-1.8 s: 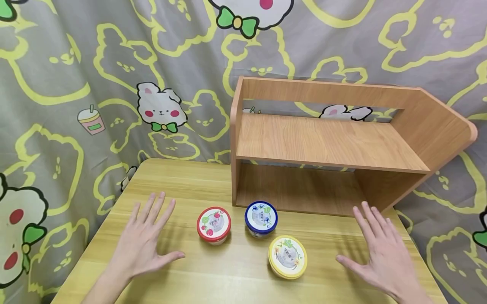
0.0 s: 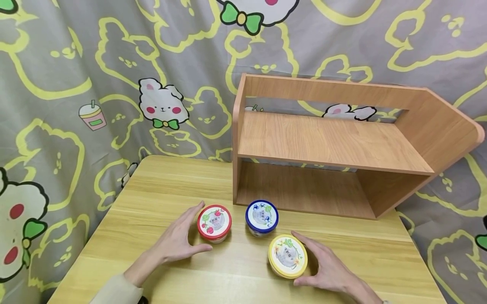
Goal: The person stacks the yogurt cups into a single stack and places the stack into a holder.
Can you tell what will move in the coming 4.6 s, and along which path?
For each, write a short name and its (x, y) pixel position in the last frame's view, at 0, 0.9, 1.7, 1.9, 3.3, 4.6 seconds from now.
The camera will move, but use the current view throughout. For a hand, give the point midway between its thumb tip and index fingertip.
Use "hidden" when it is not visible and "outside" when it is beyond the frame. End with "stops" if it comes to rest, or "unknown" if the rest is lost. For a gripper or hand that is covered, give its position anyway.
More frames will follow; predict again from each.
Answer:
yogurt cup with red lid: (215, 224) (215, 224) (214, 223) (212, 223) (236, 231) (275, 237)
left hand: (207, 226) (212, 224) (211, 225) (211, 225) (236, 234) (273, 239)

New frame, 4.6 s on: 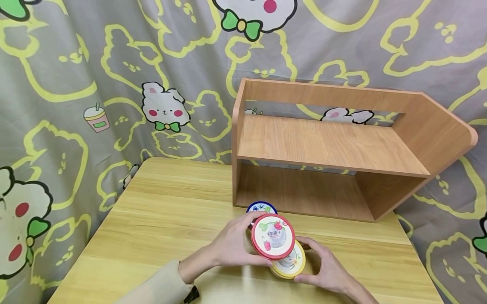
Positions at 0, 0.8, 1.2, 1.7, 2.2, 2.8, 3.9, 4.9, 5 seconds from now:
yogurt cup with red lid: (273, 237) (287, 244) (291, 248) stops
yogurt cup with blue lid: (261, 209) (261, 209) (261, 209) (261, 209) (261, 209) (261, 209) (263, 219) stops
yogurt cup with yellow lid: (290, 263) (288, 270) stops
left hand: (271, 239) (285, 245) (289, 248) (290, 248) (269, 231) (245, 219) (256, 220) stops

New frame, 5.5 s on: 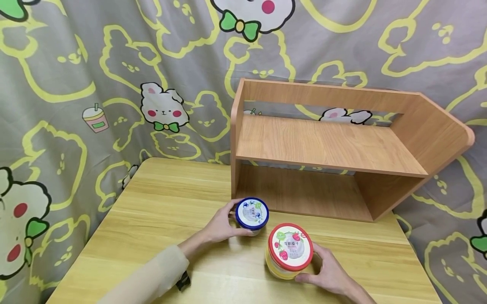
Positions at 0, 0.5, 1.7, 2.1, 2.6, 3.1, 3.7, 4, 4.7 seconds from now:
yogurt cup with blue lid: (252, 215) (246, 209) (252, 197) (259, 199) (276, 212) (294, 229) (298, 234) stops
left hand: (249, 218) (243, 210) (247, 199) (253, 201) (272, 215) (289, 231) (293, 234) (293, 233) (279, 238)

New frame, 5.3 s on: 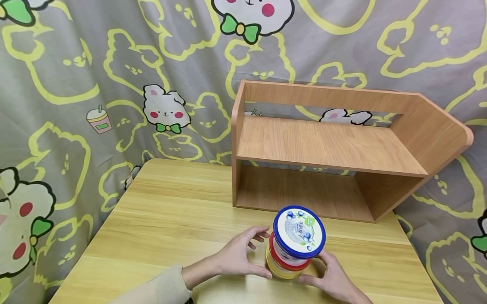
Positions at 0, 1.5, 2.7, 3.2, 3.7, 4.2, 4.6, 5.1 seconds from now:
yogurt cup with red lid: (289, 261) (289, 261) (289, 261) (293, 258) (292, 256) (292, 256) (292, 253) (292, 249)
yogurt cup with blue lid: (298, 234) (298, 234) (298, 234) (298, 234) (296, 232) (296, 230) (295, 225) (296, 220)
yogurt cup with yellow lid: (285, 273) (285, 272) (285, 272) (285, 272) (284, 270) (284, 268) (284, 264) (284, 260)
left hand: (272, 253) (254, 230) (233, 186) (235, 183) stops
right hand: (300, 261) (296, 262) (295, 259) (295, 258) (294, 258) (293, 258) (293, 256) (293, 253)

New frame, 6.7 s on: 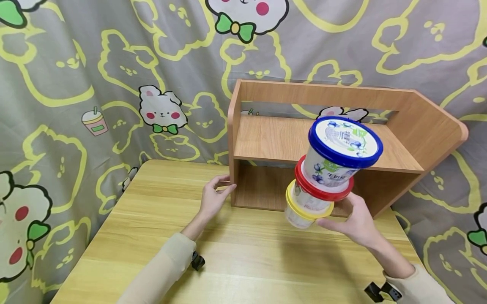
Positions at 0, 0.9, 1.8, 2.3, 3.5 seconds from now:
yogurt cup with red lid: (318, 190) (330, 138) (336, 103) (332, 99) (327, 101)
yogurt cup with blue lid: (339, 155) (359, 82) (356, 53) (350, 55) (341, 60)
yogurt cup with yellow lid: (305, 210) (315, 166) (323, 134) (321, 130) (316, 131)
right hand: (321, 206) (331, 158) (336, 120) (333, 117) (329, 117)

